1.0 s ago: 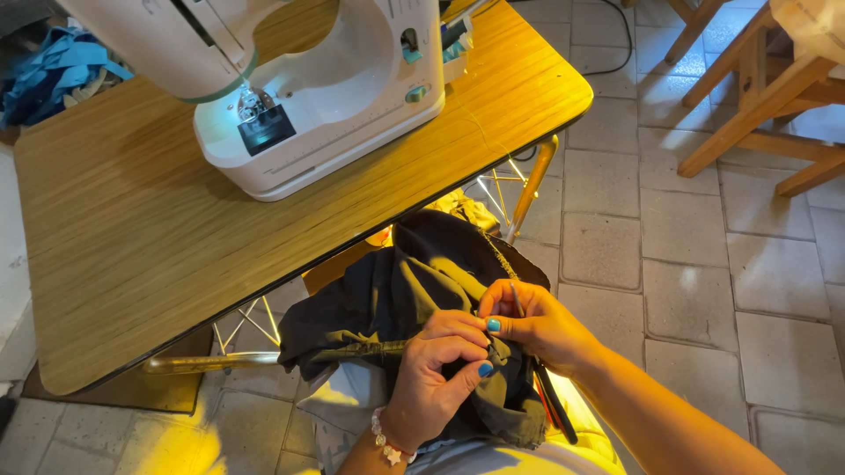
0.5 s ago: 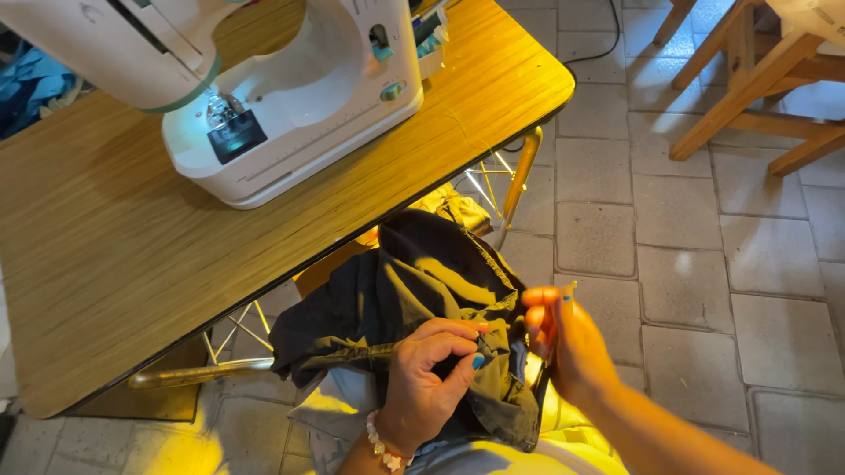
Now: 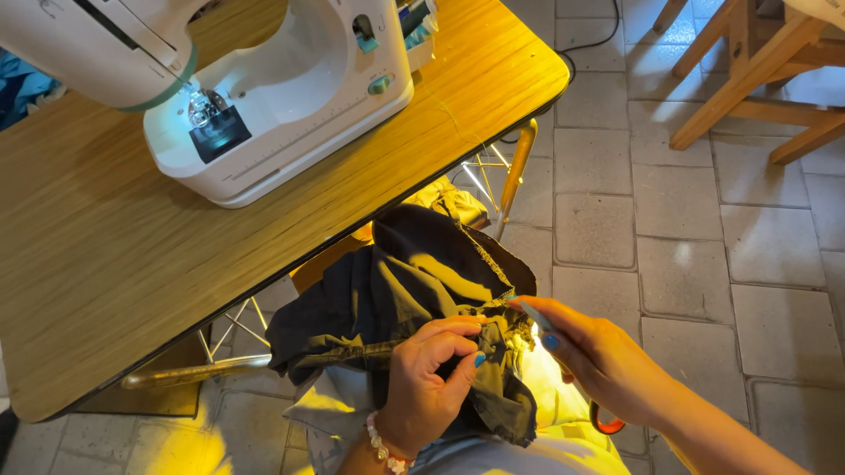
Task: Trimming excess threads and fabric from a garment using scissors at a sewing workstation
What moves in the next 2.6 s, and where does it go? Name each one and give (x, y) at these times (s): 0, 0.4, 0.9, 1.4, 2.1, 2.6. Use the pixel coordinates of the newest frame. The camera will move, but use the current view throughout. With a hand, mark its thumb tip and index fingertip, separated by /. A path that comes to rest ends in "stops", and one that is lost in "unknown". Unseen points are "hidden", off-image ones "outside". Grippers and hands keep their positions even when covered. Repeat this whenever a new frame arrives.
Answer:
red and black scissors: (576, 369) (611, 349) (611, 346) (613, 341) stops
right hand: (542, 338)/(512, 312) (530, 347)/(533, 345) (519, 346)/(531, 341) (512, 348)/(530, 340) (515, 344)/(539, 342) (524, 349)/(507, 324)

